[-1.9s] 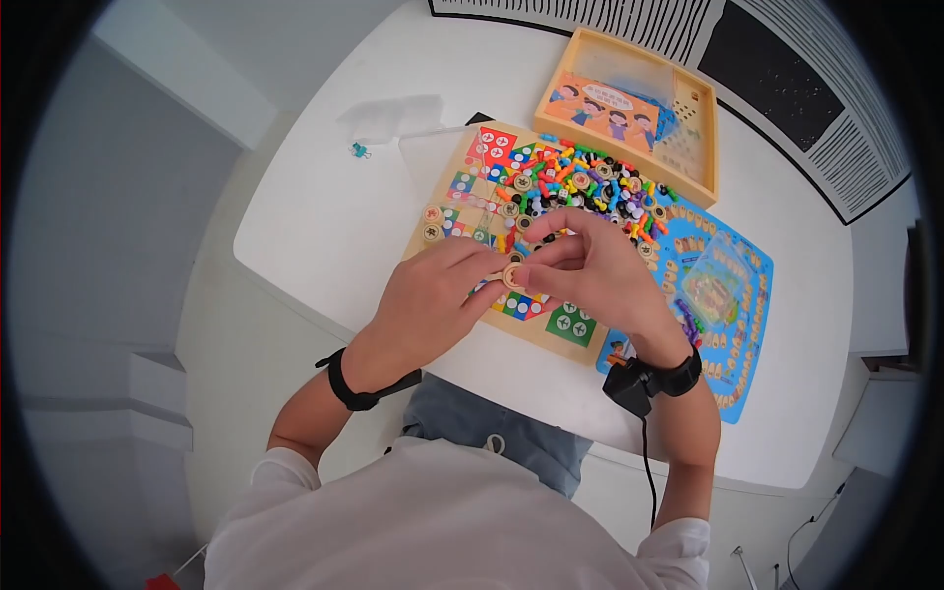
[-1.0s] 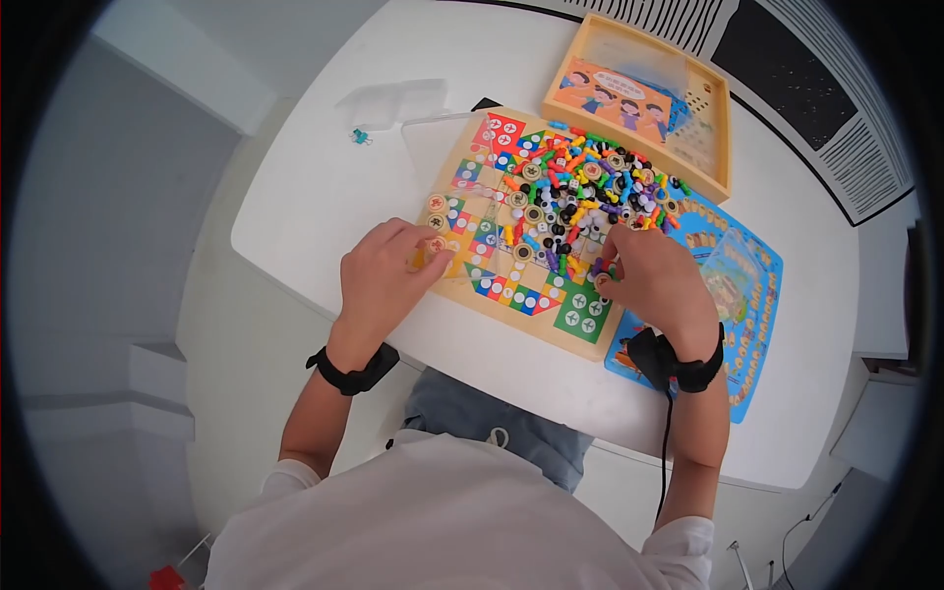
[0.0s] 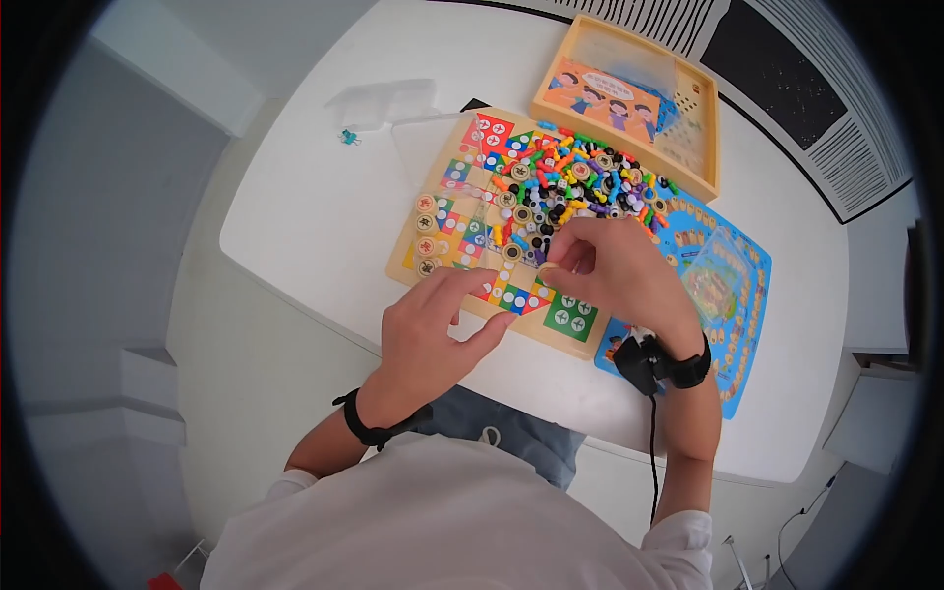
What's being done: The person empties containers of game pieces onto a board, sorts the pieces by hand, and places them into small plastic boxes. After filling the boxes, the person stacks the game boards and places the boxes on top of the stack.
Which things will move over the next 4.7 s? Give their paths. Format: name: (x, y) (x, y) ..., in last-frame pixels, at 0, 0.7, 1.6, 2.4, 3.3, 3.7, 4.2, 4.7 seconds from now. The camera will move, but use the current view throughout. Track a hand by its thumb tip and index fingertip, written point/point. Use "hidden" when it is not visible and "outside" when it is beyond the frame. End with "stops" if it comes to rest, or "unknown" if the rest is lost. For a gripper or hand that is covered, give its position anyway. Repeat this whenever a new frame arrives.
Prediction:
round wooden chess piece with red character: (547, 271) (415, 271) (426, 266) hidden hidden hidden hidden hidden
left hand: (503, 311)/(492, 280) (424, 286)/(406, 267) (441, 266)/(402, 237) (477, 238)/(460, 199) (508, 211)/(505, 197) (514, 205)/(515, 180) (515, 182)/(519, 172) (523, 175)/(526, 163)
right hand: (559, 272)/(566, 263) (507, 278)/(509, 267) (517, 277)/(519, 267) (527, 270)/(522, 238) (532, 253)/(531, 241) (529, 231)/(539, 224) (533, 237)/(533, 224) (522, 233)/(529, 219)

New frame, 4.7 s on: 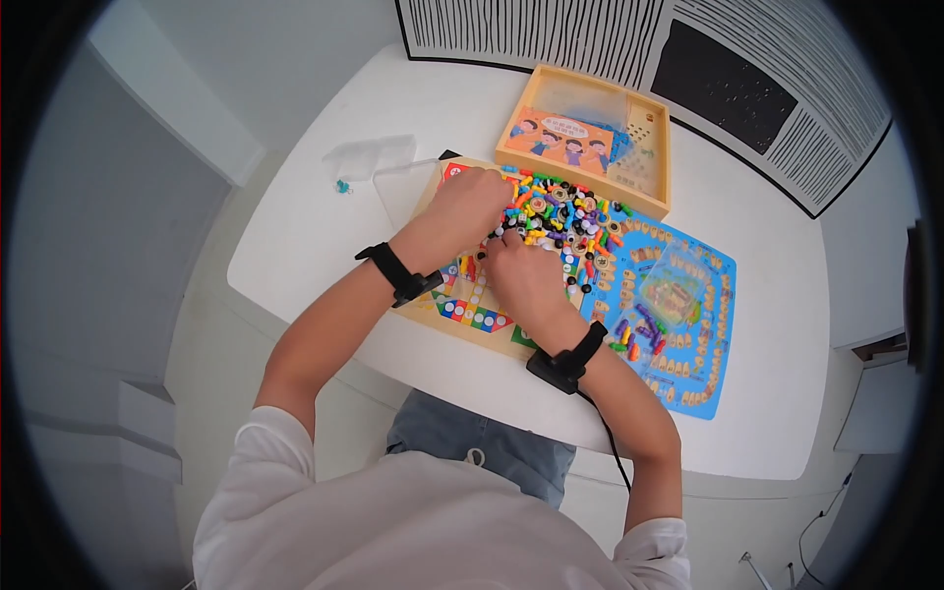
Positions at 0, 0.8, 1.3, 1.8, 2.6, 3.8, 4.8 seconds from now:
stack of round wooden chess pieces: hidden hidden (465, 281) (454, 264) (455, 264) (476, 280) (468, 271)
left hand: (486, 211)/(489, 201) (470, 332)/(477, 318) (466, 298)/(465, 268) (455, 279)/(451, 242) (448, 268)/(461, 246) (471, 281)/(479, 267) (454, 271)/(468, 252)
right hand: (489, 263)/(495, 250) (496, 263)/(497, 258) (497, 249)/(498, 246) (475, 261)/(474, 254) (483, 262)/(479, 248) (565, 229)/(563, 216) (482, 276)/(472, 254)

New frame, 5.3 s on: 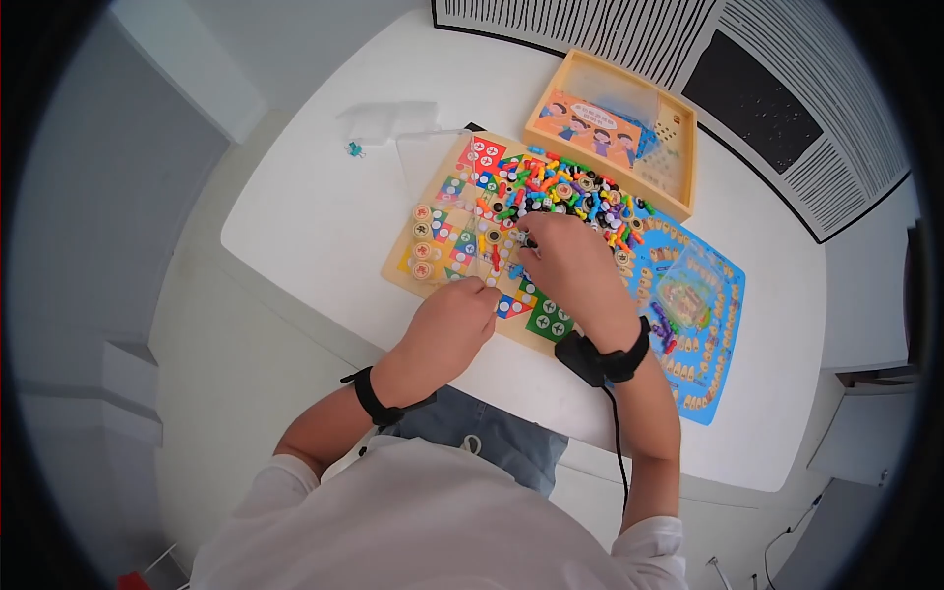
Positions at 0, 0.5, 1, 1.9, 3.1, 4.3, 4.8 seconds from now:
left hand: (491, 316)/(493, 301) (482, 317)/(494, 297) (481, 314)/(493, 294) (484, 309)/(499, 286) (489, 310)/(496, 290) (488, 308)/(497, 287) (487, 309)/(496, 275)
right hand: (534, 249)/(532, 235) (500, 244)/(499, 234) (510, 240)/(512, 236) (607, 245)/(612, 238) (530, 316)/(534, 297) (621, 261)/(636, 253) (537, 311)/(544, 295)

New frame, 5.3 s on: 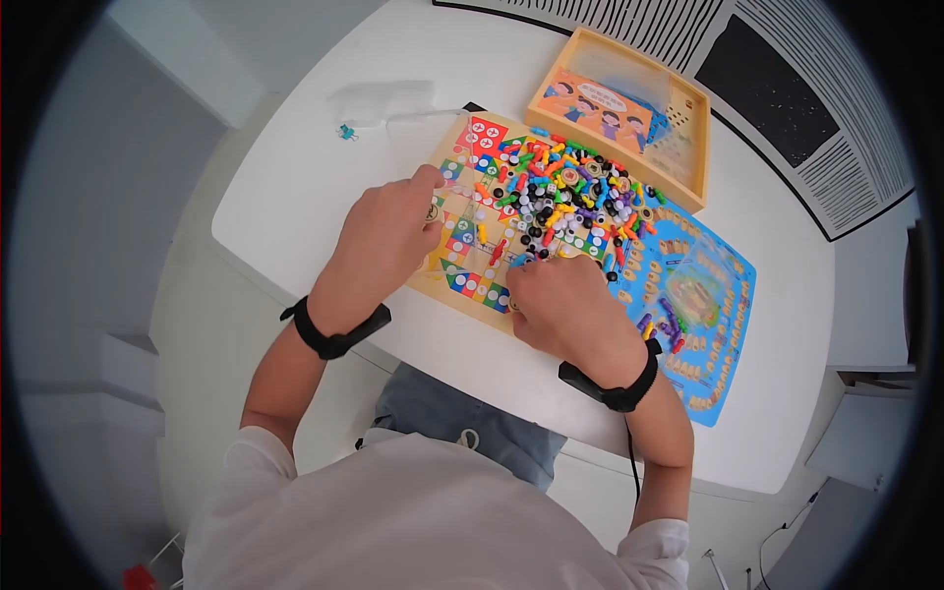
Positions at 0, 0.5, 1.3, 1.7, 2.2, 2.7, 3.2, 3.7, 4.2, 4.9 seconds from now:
stack of wooden chess pieces with black character: (513, 305) hidden hidden hidden hidden (452, 222) (439, 221) stops
left hand: (437, 217)/(435, 182) (438, 212)/(448, 179) (437, 214)/(442, 183) (442, 215)/(446, 182) (431, 217)/(418, 179) (403, 228)/(387, 209) (399, 225)/(393, 213) (389, 201)/(401, 219) (392, 201)/(403, 220) (476, 186)/(466, 175)
right hand: (530, 305)/(532, 303) (527, 308)/(528, 299) (525, 307)/(527, 300) (526, 308)/(528, 299) (527, 304)/(532, 294) (454, 233)/(464, 218) (440, 235)/(456, 219) (446, 232)/(467, 232) (449, 226)/(463, 230) (661, 216)/(657, 196)

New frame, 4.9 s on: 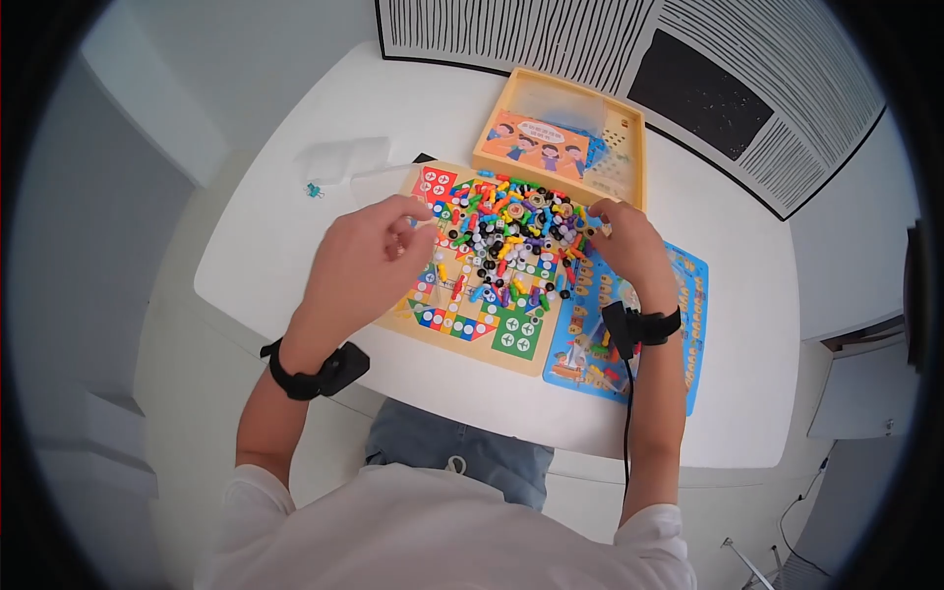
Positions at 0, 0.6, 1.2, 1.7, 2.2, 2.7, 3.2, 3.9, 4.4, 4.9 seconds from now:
round wooden chess piece with red character: hidden hidden hidden hidden hidden (606, 246) (605, 235) hidden hidden (527, 309)
left hand: (429, 229)/(420, 221) (515, 214)/(517, 203) (525, 241)/(522, 231) (536, 298)/(540, 288) (510, 332)/(517, 322) (500, 333)/(503, 313) (517, 266)/(510, 244) (519, 222)/(512, 210) (520, 232)/(511, 211) (520, 228)/(518, 208)
right hand: (603, 232)/(598, 214) (598, 244)/(599, 232) (600, 238)/(603, 234) (598, 231)/(589, 216) (603, 219)/(598, 204) (528, 334)/(524, 325) (609, 238)/(613, 230) (583, 270)/(574, 265) (534, 316)/(525, 315) (560, 240)/(551, 221)

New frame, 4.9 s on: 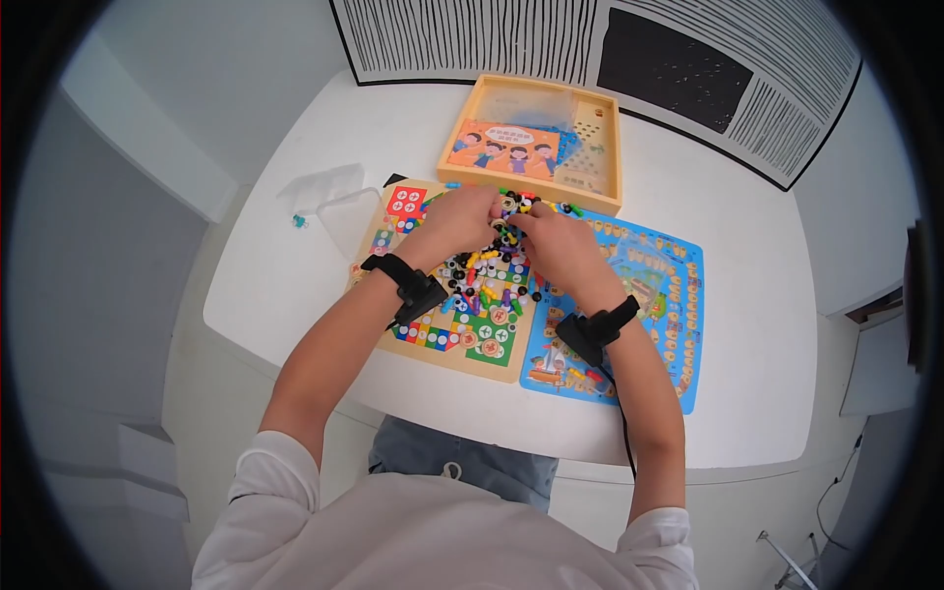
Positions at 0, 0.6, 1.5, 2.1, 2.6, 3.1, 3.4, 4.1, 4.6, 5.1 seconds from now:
round wooden chess piece with black character: (499, 224) (496, 220) (469, 287) (449, 338) stops
round wooden chess piece: hidden hidden (530, 225) (521, 289) (512, 348) (512, 348) (512, 348) (512, 348) (512, 348) hidden
left hand: (489, 235)/(486, 215) (493, 225)/(491, 218) (439, 318)/(465, 304) (449, 351)/(448, 333) (466, 254)/(468, 248) (480, 236)/(478, 233) (479, 236)/(475, 231) (478, 241)/(477, 226) (484, 226)/(485, 221) (413, 344)/(413, 325)
right hand: (529, 243)/(518, 225) (531, 243)/(530, 229) (536, 226)/(536, 223) (529, 353)/(525, 349) (526, 254)/(522, 254) (522, 228)/(519, 223) (525, 230)/(520, 223) (524, 237)/(520, 230) (530, 215)/(534, 212) (476, 340)/(484, 335)

